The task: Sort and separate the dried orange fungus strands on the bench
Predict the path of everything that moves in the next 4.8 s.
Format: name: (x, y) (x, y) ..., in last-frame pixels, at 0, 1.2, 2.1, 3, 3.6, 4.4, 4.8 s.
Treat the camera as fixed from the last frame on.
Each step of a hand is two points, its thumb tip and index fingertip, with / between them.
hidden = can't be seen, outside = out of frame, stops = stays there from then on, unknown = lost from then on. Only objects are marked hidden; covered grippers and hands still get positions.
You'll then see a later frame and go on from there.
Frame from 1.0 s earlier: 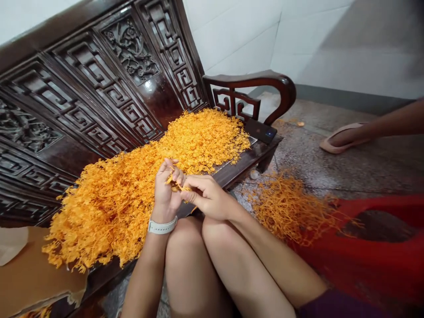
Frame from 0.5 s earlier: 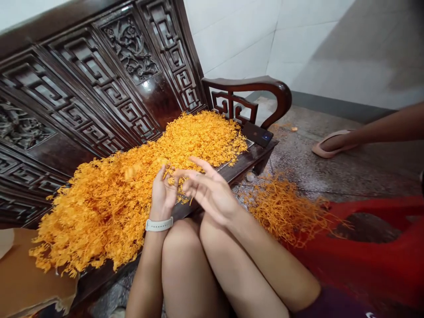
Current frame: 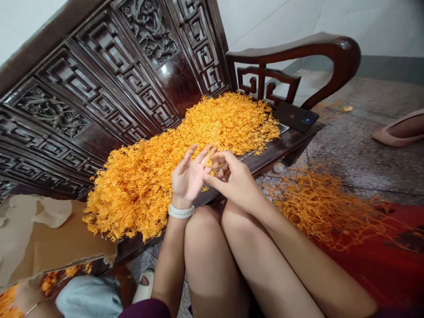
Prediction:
orange fungus sprig: (209, 164) (210, 170) (208, 173) (213, 176) (214, 175) (211, 185) (202, 187)
left hand: (194, 150)/(200, 147) (205, 158)/(200, 153) (206, 158)/(203, 155) (211, 158)/(212, 164) (217, 165)/(211, 164) (207, 164)/(209, 173) (190, 158)/(188, 166)
right hand: (206, 175)/(210, 161) (213, 165)/(212, 163) (206, 166)/(212, 155) (215, 161)/(216, 155) (214, 161)/(215, 154) (211, 170)/(214, 177) (267, 218)/(256, 211)

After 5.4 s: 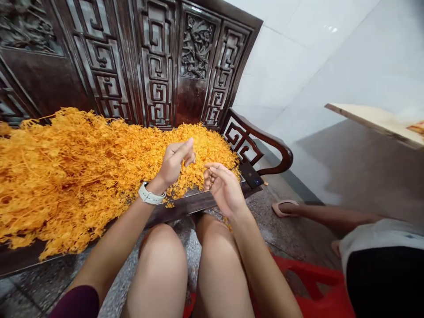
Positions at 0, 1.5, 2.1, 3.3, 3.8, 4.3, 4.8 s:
orange fungus sprig: (182, 177) (188, 117) (197, 157) hidden (224, 172) hidden hidden
left hand: (191, 139)/(183, 163) (184, 121)/(183, 126) (195, 156)/(194, 155) unknown
right hand: (211, 166)/(208, 165) (194, 163)/(188, 162) (205, 152)/(202, 151) (202, 160)/(200, 160) (234, 170)/(217, 161) (243, 253)/(253, 254) (223, 222)/(223, 214)

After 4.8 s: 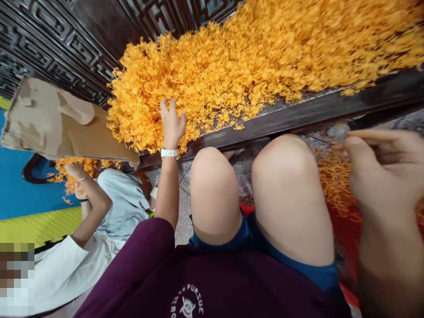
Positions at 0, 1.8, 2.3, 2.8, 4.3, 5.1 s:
branched orange fungus sprig: hidden hidden hidden hidden (247, 112) (256, 99)
left hand: (189, 112)/(180, 101) outside (226, 108)/(223, 93) (212, 131)/(219, 118) (269, 45)/(263, 69) (277, 80)/(268, 80)
right hand: (341, 144)/(345, 132) (273, 134)/(267, 137) (206, 79)/(213, 86) (200, 103)/(207, 104) (271, 86)/(264, 96) (276, 63)/(275, 71)

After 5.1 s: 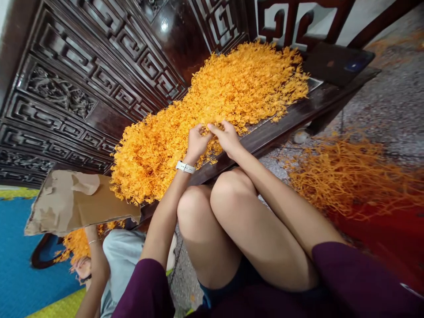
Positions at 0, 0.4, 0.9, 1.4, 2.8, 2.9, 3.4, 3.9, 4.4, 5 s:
branched orange fungus sprig: (209, 143) (212, 144) (210, 143) (207, 144) (206, 143) (205, 144) (203, 146) (207, 146) (212, 150) (213, 125)
left hand: (218, 130)/(212, 130) (210, 128)/(205, 134) (199, 120)/(198, 132) (198, 128)/(195, 130) (178, 128)/(179, 129) (171, 128)/(172, 129) (157, 133)/(158, 135) (164, 127)/(166, 128) (213, 140)/(204, 149) (202, 123)/(191, 134)
right hand: (209, 123)/(214, 125) (214, 123)/(222, 131) (215, 126)/(223, 132) (216, 127)/(215, 129) (235, 121)/(231, 119) (235, 122)/(231, 120) (227, 127)/(230, 125) (225, 137)/(228, 131) (228, 132)/(224, 123) (234, 88)/(229, 92)

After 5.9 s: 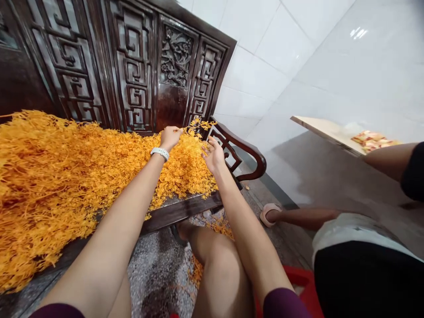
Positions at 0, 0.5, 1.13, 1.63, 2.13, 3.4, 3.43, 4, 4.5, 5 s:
branched orange fungus sprig: (197, 128) (185, 137) (184, 142) (188, 141) (184, 142) (171, 122) (170, 120) (160, 114) (147, 126) (176, 117)
left hand: (182, 129)/(182, 134) (175, 117)/(175, 129) (184, 135)/(182, 125) (185, 134)/(183, 128) (178, 133)/(178, 130) (168, 121)/(165, 116) (168, 121)/(165, 117) (161, 121)/(158, 120) (137, 117)/(134, 114) (180, 120)/(174, 116)
right hand: (209, 140)/(208, 137) (183, 158)/(190, 150) (189, 152)/(190, 150) (194, 140)/(190, 147) unknown

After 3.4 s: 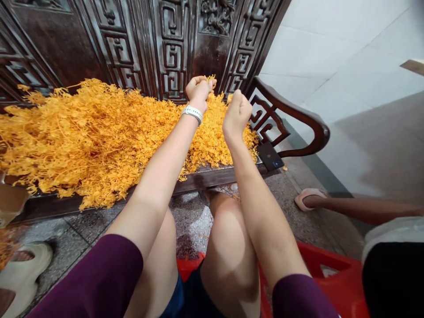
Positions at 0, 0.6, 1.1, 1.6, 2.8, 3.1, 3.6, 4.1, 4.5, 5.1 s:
branched orange fungus sprig: (211, 84) (200, 78) (186, 93) (220, 78) (206, 95) (220, 105) (228, 117) (218, 124) (218, 121) hidden
left hand: (208, 85)/(206, 80) (200, 87)/(197, 86) (176, 83)/(174, 79) (223, 82)/(218, 77) (202, 84)/(199, 75) (223, 94)/(222, 91) (211, 114)/(210, 107) unknown
right hand: (236, 86)/(221, 104) (216, 91)/(206, 113) (240, 101)/(228, 113) (236, 109)/(226, 116) unknown

